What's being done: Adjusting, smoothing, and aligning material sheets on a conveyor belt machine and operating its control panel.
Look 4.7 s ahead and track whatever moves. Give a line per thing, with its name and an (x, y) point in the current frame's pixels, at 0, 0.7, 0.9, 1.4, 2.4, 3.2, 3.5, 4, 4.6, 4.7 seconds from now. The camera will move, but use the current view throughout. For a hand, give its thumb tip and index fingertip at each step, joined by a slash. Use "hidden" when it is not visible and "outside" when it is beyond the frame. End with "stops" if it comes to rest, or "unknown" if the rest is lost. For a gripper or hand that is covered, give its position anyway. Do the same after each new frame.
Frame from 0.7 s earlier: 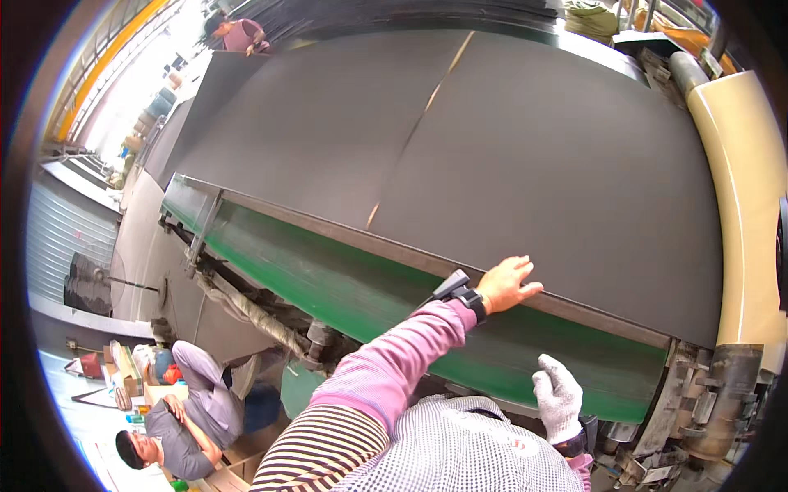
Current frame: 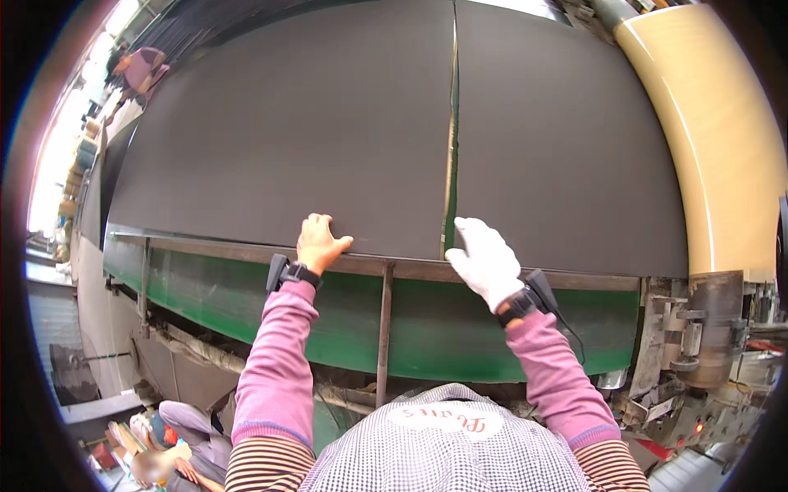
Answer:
large dark gray sheet: (566, 148) (642, 140) (700, 202) (700, 202) hidden hidden hidden hidden hidden hidden
large dark gray sheet: (295, 123) (404, 106) (517, 142) (542, 151) (515, 146) (509, 141) (490, 155) (578, 151) (620, 140) (633, 153)
large dark gray sheet: hidden hidden hidden hidden (213, 141) (213, 141) (213, 141) (320, 127) (275, 139) (311, 121)
left hand: (344, 239)/(325, 221) (349, 243)/(347, 237) (321, 247)/(320, 242) (443, 260)/(436, 248) (360, 246)/(354, 225) (411, 266)/(414, 249) (432, 254)/(422, 236) (355, 238)/(333, 217) (320, 233)/(310, 232) (328, 236)/(320, 234)
right hand: (457, 253)/(463, 227) (596, 239)/(597, 235) (623, 246)/(623, 249) (544, 344)/(553, 331) (514, 368)/(517, 351) (541, 368)/(543, 359) (518, 345)/(517, 332) (469, 247)/(473, 223) (591, 257)/(589, 234) (596, 258)/(593, 235)

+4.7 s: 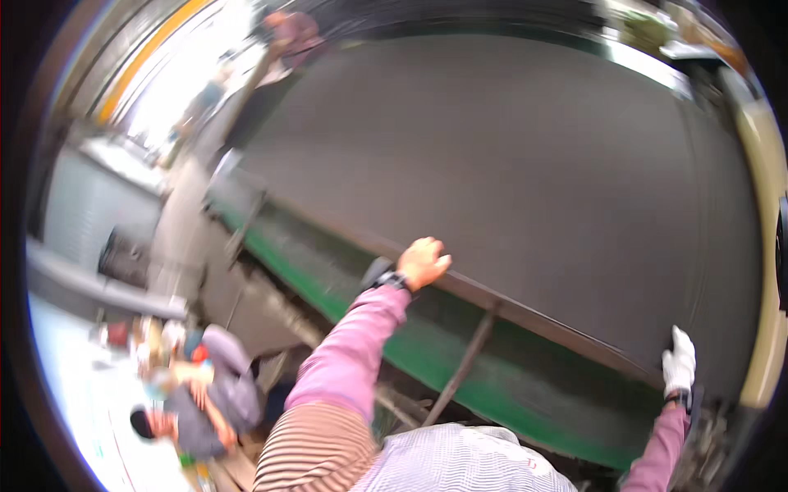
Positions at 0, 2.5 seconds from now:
large dark gray sheet: (492, 160) (660, 238)
left hand: (441, 256)/(434, 251) (441, 272)/(449, 265)
right hand: (668, 349)/(673, 326) outside/(416, 485)

